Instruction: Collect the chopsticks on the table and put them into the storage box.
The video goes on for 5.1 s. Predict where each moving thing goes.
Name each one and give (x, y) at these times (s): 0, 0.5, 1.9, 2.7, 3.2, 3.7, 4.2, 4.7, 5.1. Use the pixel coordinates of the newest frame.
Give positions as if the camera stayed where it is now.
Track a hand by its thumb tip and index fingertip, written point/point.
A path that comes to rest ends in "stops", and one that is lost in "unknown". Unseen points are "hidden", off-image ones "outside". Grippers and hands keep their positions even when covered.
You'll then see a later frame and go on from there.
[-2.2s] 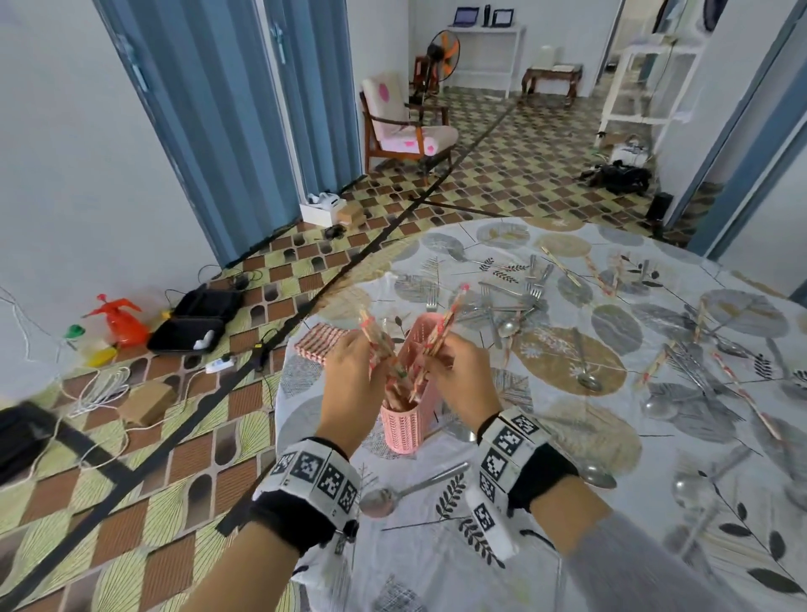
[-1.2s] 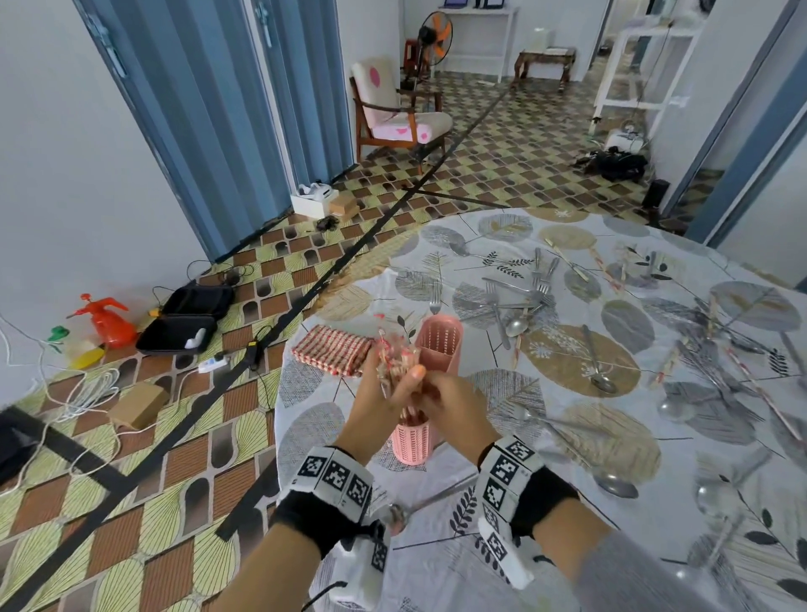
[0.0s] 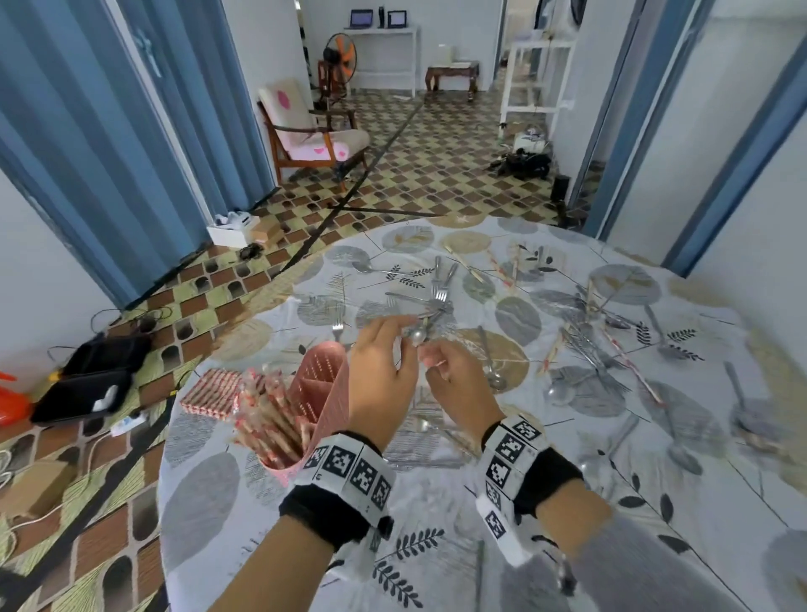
red-patterned wrapped chopsticks: (420, 346) (436, 325) (457, 335) (560, 354) (514, 344) (285, 375) (136, 385) hidden hidden
red-patterned wrapped chopsticks: (550, 353) (550, 353) (547, 339) (611, 345) (658, 349) (458, 343) (327, 379) hidden hidden
red-patterned wrapped chopsticks: (633, 367) (633, 367) (633, 367) (635, 360) (658, 345) (453, 333) (340, 367) hidden hidden
left hand: (407, 334)/(416, 319) (445, 351)/(450, 347) (450, 351)/(455, 363) (551, 373)/(562, 390) (506, 367)/(523, 380) (304, 411)/(303, 384) (171, 405)/(178, 404) (248, 391)/(259, 406) (238, 378)/(264, 353)
right hand: (431, 367)/(418, 353) (527, 356)/(527, 358) (569, 363)/(565, 374) (652, 391)/(652, 395) (646, 377)/(643, 376) (451, 373)/(438, 381) (284, 400)/(281, 400) (293, 424)/(304, 425) (276, 398)/(287, 407)

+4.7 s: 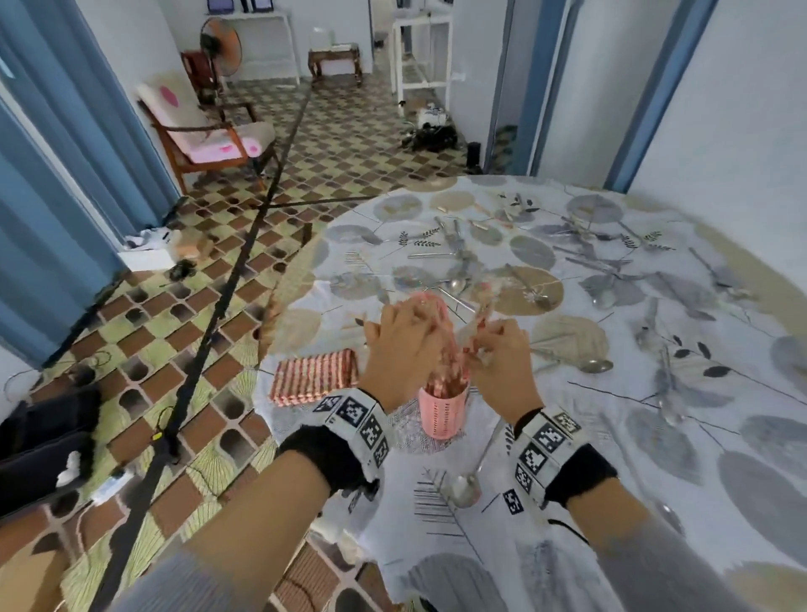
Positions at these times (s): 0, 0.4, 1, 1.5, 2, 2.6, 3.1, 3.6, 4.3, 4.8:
left hand: (442, 322)/(443, 337) (439, 308)/(450, 282) (446, 340)/(468, 317) (400, 308)/(397, 266) unknown
right hand: (459, 353)/(467, 352) (457, 326)/(465, 332) (460, 351)/(462, 339) (445, 337)/(459, 308) unknown

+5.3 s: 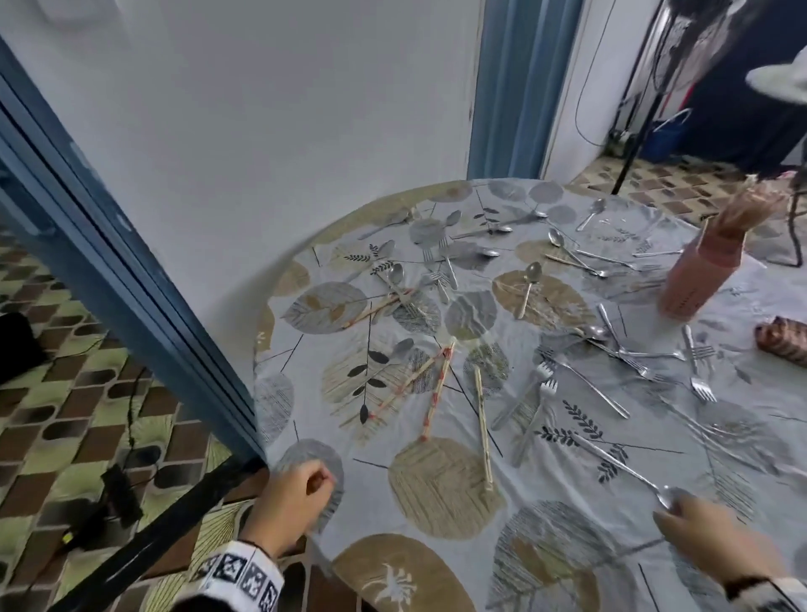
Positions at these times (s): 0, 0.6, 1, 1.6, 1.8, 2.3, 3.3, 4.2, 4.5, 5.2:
orange wrapped chopsticks: (406, 385) (422, 373) (425, 376) (397, 306) (391, 305) (385, 305) (562, 361) (789, 405) outside outside
red-patterned wrapped chopsticks: (436, 389) (436, 389) (436, 389) (441, 368) (451, 366) (461, 347) (625, 440) outside outside outside
green-patterned wrapped chopsticks: (483, 427) (479, 386) (476, 381) (448, 361) (458, 357) (467, 347) (626, 435) outside outside outside
orange wrapped chopsticks: (377, 310) (377, 310) (377, 310) (377, 310) (384, 305) (382, 303) (562, 360) (785, 394) outside outside

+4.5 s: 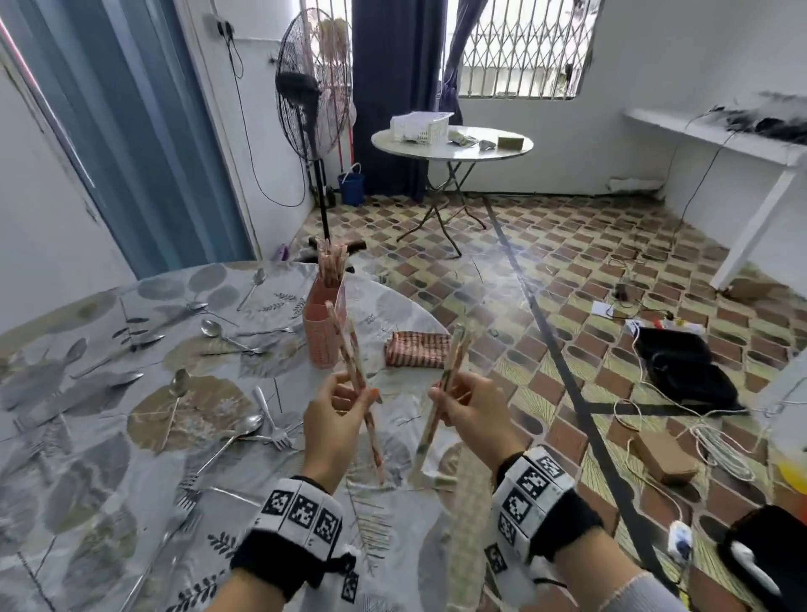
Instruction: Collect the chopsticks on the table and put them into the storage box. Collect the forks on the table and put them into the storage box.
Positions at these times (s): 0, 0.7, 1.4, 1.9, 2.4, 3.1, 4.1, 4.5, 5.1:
orange wrapped chopsticks: (359, 385) (394, 288) (336, 241) (328, 255) hidden hidden hidden hidden hidden
red-patterned wrapped chopsticks: (444, 391) (477, 277) (387, 220) (346, 235) hidden hidden hidden hidden hidden
green-patterned wrapped chopsticks: (444, 391) (472, 280) (383, 224) (343, 239) hidden hidden hidden hidden hidden
orange wrapped chopsticks: (354, 379) (381, 292) (327, 248) (322, 262) hidden hidden hidden hidden hidden
left hand: (374, 385)/(364, 380) (412, 288)/(404, 298) (344, 236)/(340, 243) (339, 251)/(330, 261) (350, 253)/(330, 251) (322, 241)/(304, 243) (374, 337)/(365, 330) (398, 426)/(396, 421) (333, 422)/(327, 418)
right hand: (428, 390)/(432, 390) (462, 284)/(468, 278) (378, 226)/(382, 229) (342, 245)/(346, 245) (353, 253)/(349, 243) (324, 237)/(307, 238) (364, 304)/(358, 307) (378, 364)/(371, 377) (343, 382)/(324, 393)

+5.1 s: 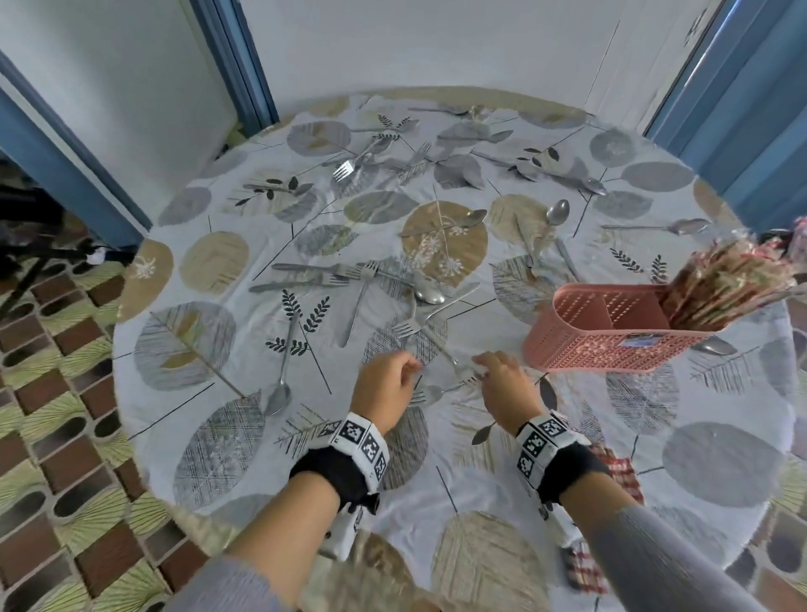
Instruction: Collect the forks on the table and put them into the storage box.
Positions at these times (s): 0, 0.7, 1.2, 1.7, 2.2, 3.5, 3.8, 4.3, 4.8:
metal fork: (445, 355) (452, 371) (439, 302) (434, 284) (653, 232) hidden hidden hidden hidden
metal fork: (444, 390) (444, 390) (453, 402) (496, 355) (770, 268) hidden hidden hidden hidden
metal fork: (356, 305) (356, 305) (356, 305) (356, 305) (356, 305) (356, 305) (356, 305) (360, 290) (368, 290)
left hand: (413, 373)/(421, 365) (436, 349)/(453, 345) (423, 312)/(429, 303) (431, 282)/(451, 293) (661, 212)/(664, 187) (464, 309)/(478, 304) (363, 351)/(369, 349) (352, 307)/(351, 299) (360, 301)/(358, 305)
right hand: (493, 380)/(475, 358) (487, 391)/(482, 368) (481, 413)/(481, 406) (505, 369)/(501, 374) (719, 268)/(751, 260) (491, 313)/(484, 305) (425, 352)/(412, 352) (424, 316)/(420, 308) (431, 330)/(428, 319)

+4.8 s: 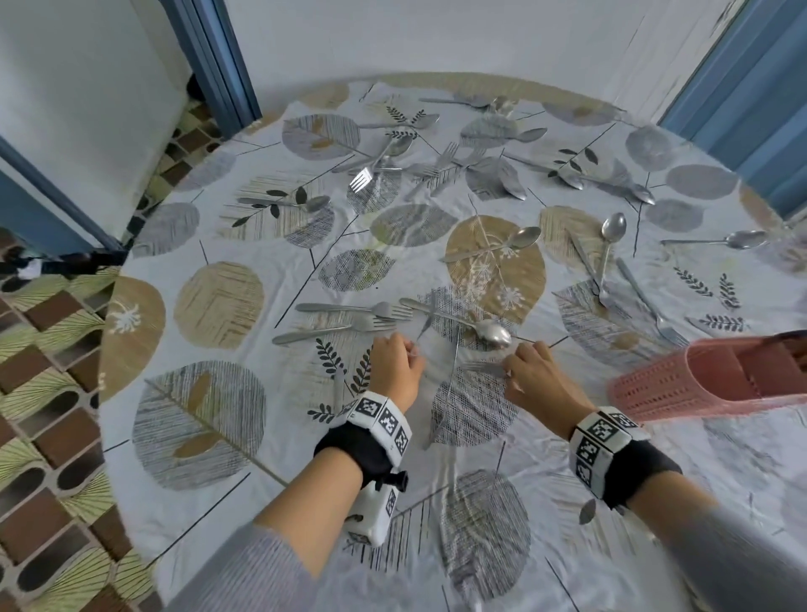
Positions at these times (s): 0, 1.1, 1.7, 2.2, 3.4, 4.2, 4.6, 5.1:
metal fork: (420, 333) (347, 318) (386, 313) (427, 309) outside outside hidden hidden
metal fork: (494, 368) (425, 344) (461, 360) (566, 353) outside outside hidden hidden
metal fork: (334, 331) (334, 329) (355, 365) (431, 314) outside (789, 356) hidden hidden
left hand: (416, 351)/(412, 355) (335, 328)/(334, 332) (357, 364)/(356, 358) (412, 329)/(420, 327) outside outside/(791, 321) (732, 367)/(735, 362) (346, 397)/(358, 396)
right hand: (506, 382)/(500, 369) (441, 363)/(435, 371) (468, 372)/(462, 374) (565, 380)/(544, 384) outside outside outside (464, 388)/(446, 381)

